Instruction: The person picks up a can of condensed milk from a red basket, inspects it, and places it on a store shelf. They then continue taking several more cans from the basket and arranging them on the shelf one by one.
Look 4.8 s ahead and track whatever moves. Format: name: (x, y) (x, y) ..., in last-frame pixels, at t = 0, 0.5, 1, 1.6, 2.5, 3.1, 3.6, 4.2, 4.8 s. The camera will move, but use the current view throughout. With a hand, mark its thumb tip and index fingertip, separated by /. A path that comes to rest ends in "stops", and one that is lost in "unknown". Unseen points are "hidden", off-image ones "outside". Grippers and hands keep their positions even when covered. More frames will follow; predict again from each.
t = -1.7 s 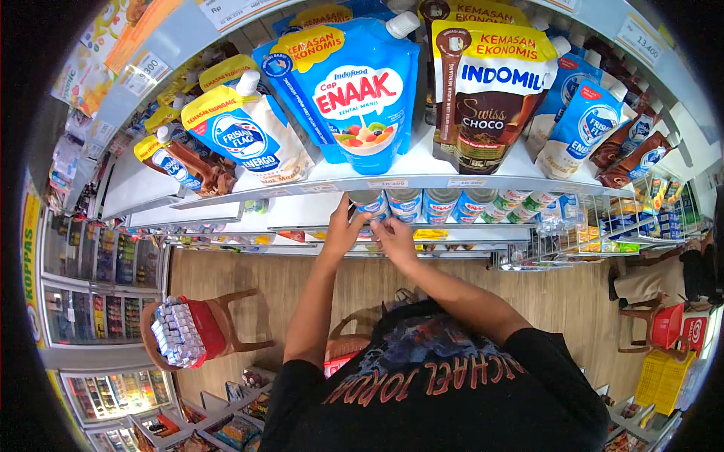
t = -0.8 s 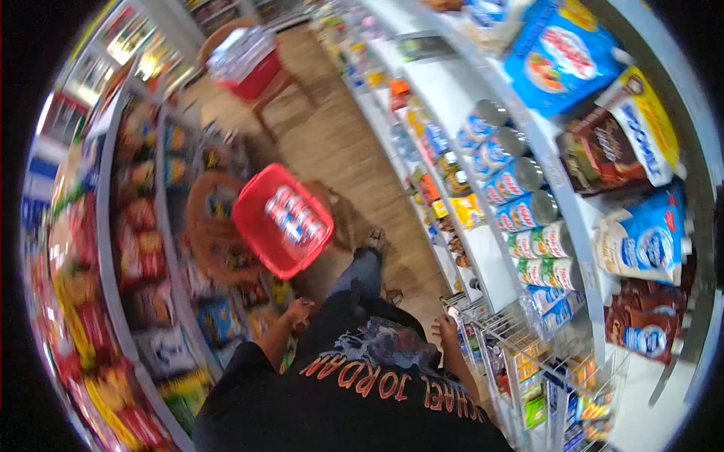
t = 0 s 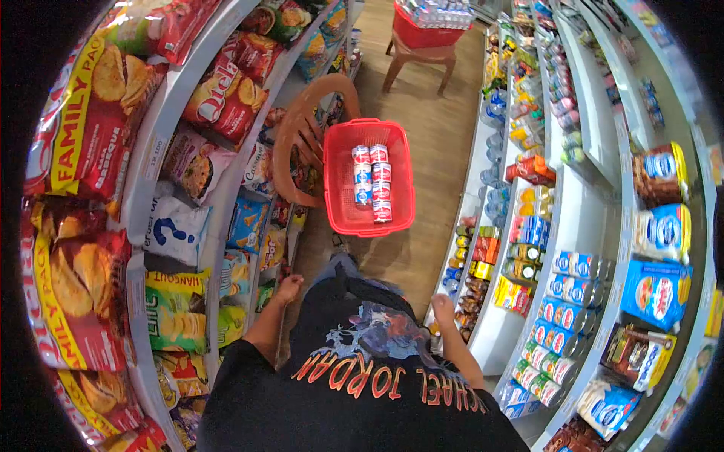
blue and white milk can: (363, 197) (363, 197) (361, 201) (360, 203) (322, 193) (376, 222) (438, 290) (508, 298) (533, 275)
left hand: (305, 275)/(303, 276) (355, 212)/(350, 206) (370, 194)/(359, 189) (369, 203)/(350, 195) (272, 161)/(309, 143) (366, 154)/(411, 174) (475, 262)/(496, 281) (533, 340)/(562, 312) (552, 296)/(580, 285)
right hand: (431, 295)/(433, 292) (382, 201)/(378, 191) (361, 187)/(350, 184) (362, 184)/(347, 181) (326, 211)/(339, 171) (378, 255)/(405, 233) (441, 348)/(460, 325) (510, 329)/(526, 328) (544, 282)/(549, 295)

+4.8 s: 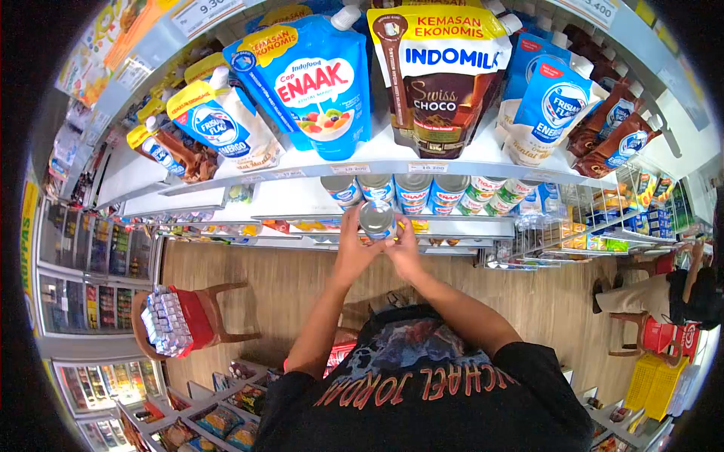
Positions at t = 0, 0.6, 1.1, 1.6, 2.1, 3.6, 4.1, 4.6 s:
blue and white milk can: (378, 221) (380, 207) (381, 203) (379, 196) stops
left hand: (388, 237)/(362, 200) (386, 223)/(368, 199) (383, 219)/(382, 206) (383, 210)/(382, 197) (379, 205)/(382, 193) (463, 404)/(462, 403) (427, 416)/(426, 414) (369, 421)/(369, 412)
right hand: (377, 237)/(392, 213) (384, 225)/(391, 220) (385, 220)/(384, 224) (387, 213)/(387, 224) (385, 209)/(385, 218) (467, 280)/(468, 282) (457, 301)/(457, 300) (356, 365)/(356, 361)

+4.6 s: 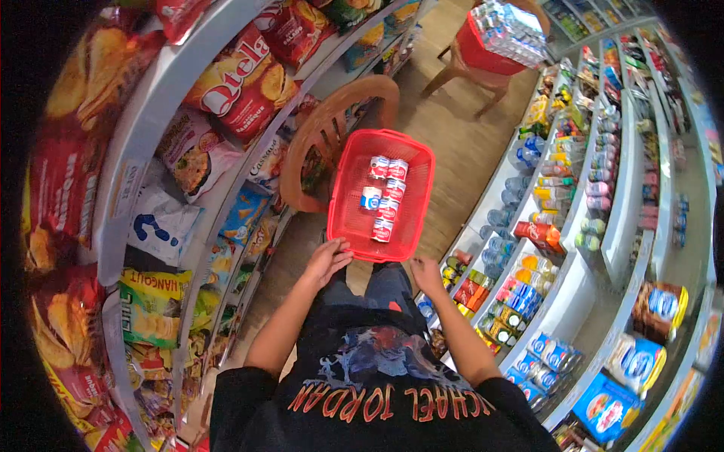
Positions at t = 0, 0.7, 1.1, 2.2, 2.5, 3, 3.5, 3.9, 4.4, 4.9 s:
blue and white milk can: (371, 199) (370, 198) (363, 199) (402, 299) (438, 363) (451, 416) (523, 388) (535, 377) stops
left hand: (336, 237)/(344, 237) (361, 198)/(368, 197) (355, 197)/(364, 195) (397, 268)/(411, 245) (454, 343)/(466, 327) (461, 420)/(476, 399) (518, 399)/(550, 397) (536, 388)/(554, 394) (537, 378)/(554, 384) (540, 384)/(557, 390)
right hand: (412, 259)/(413, 257) (366, 185)/(367, 181) (359, 189)/(364, 187) (389, 333)/(429, 284) (425, 391)/(457, 357) (440, 429)/(460, 414) (511, 388)/(513, 390) (525, 365)/(522, 363) (532, 372)/(522, 367) (527, 372)/(517, 367)

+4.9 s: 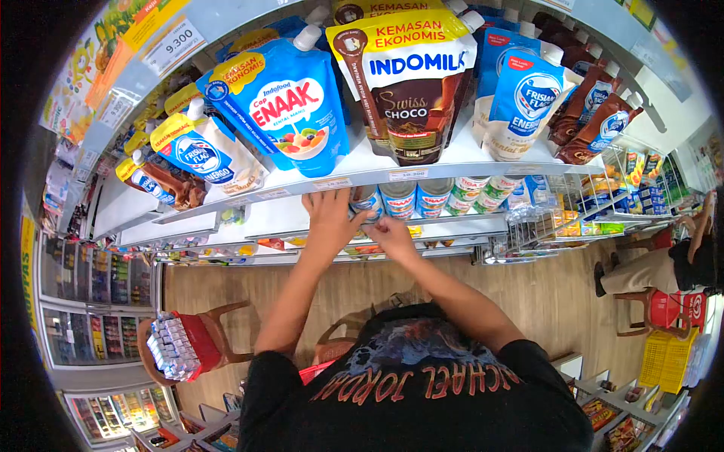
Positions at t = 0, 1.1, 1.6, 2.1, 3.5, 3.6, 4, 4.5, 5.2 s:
red and white Carnation can: (331, 387) (331, 387) (331, 387) (331, 387) outside outside (329, 415) (363, 318) (305, 260)
left hand: (364, 212)/(351, 181) (432, 397)/(436, 395) (428, 415)/(429, 413) (355, 412)/(356, 405) outside outside (306, 451)/(289, 440) (364, 336)/(325, 318) (313, 276)/(273, 247)
right hand: (369, 223)/(375, 232) (484, 294)/(486, 296) (419, 322)/(417, 318) (321, 395)/(317, 395) outside/(311, 448) outside/(313, 450) (338, 434)/(324, 412) (380, 339)/(370, 304) (306, 276)/(301, 232)

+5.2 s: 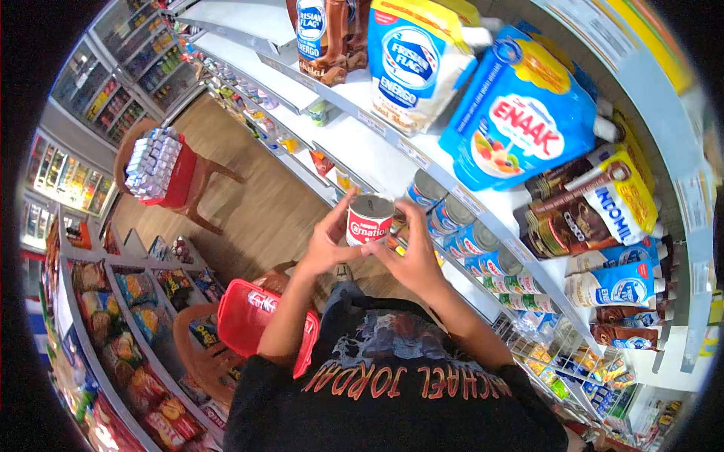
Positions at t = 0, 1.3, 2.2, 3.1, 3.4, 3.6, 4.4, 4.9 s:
red and white Carnation can: (370, 221) (387, 176) stops
red and white Carnation can: (302, 324) (302, 324) (302, 324) (302, 324) (302, 324) (306, 326) (285, 348) (251, 399)
left hand: (370, 245)/(354, 186) (345, 179)/(344, 149) (370, 407)/(369, 409) (277, 372)/(276, 370) (295, 337)/(286, 345) (300, 327)/(294, 336) (278, 352)/(265, 355) (227, 420)/(228, 394)
right hand: (370, 243)/(397, 203) (347, 193)/(356, 153) (406, 321)/(404, 323) (281, 334)/(273, 331) (273, 323)/(269, 328) (287, 330)/(284, 334) (284, 347)/(269, 349) (253, 417)/(230, 391)

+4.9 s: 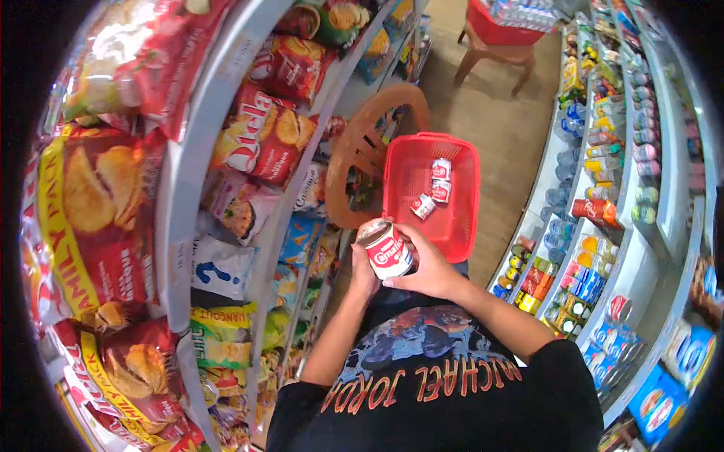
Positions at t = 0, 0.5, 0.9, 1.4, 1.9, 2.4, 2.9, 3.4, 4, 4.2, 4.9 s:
red and white Carnation can: (386, 250) (408, 287) (487, 349) (532, 385) (582, 352) (640, 277) (626, 280) stops
left hand: (354, 244)/(380, 217) (362, 258)/(437, 255) (492, 331)/(530, 339) (565, 377)/(566, 384) (620, 345)/(616, 338) (636, 286)/(658, 274) (623, 275)/(640, 279) (624, 277)/(642, 276) (545, 300)/(551, 295) (503, 311)/(508, 303) (390, 310)/(390, 302)
right hand: (387, 282)/(395, 225) (401, 339)/(444, 284) (480, 399)/(531, 367) (523, 425)/(559, 404) (602, 372)/(614, 354) (650, 280)/(665, 287) (643, 280)/(655, 290) (639, 286)/(656, 291) (546, 347)/(550, 336) (523, 360)/(525, 350) (474, 345)/(473, 337)

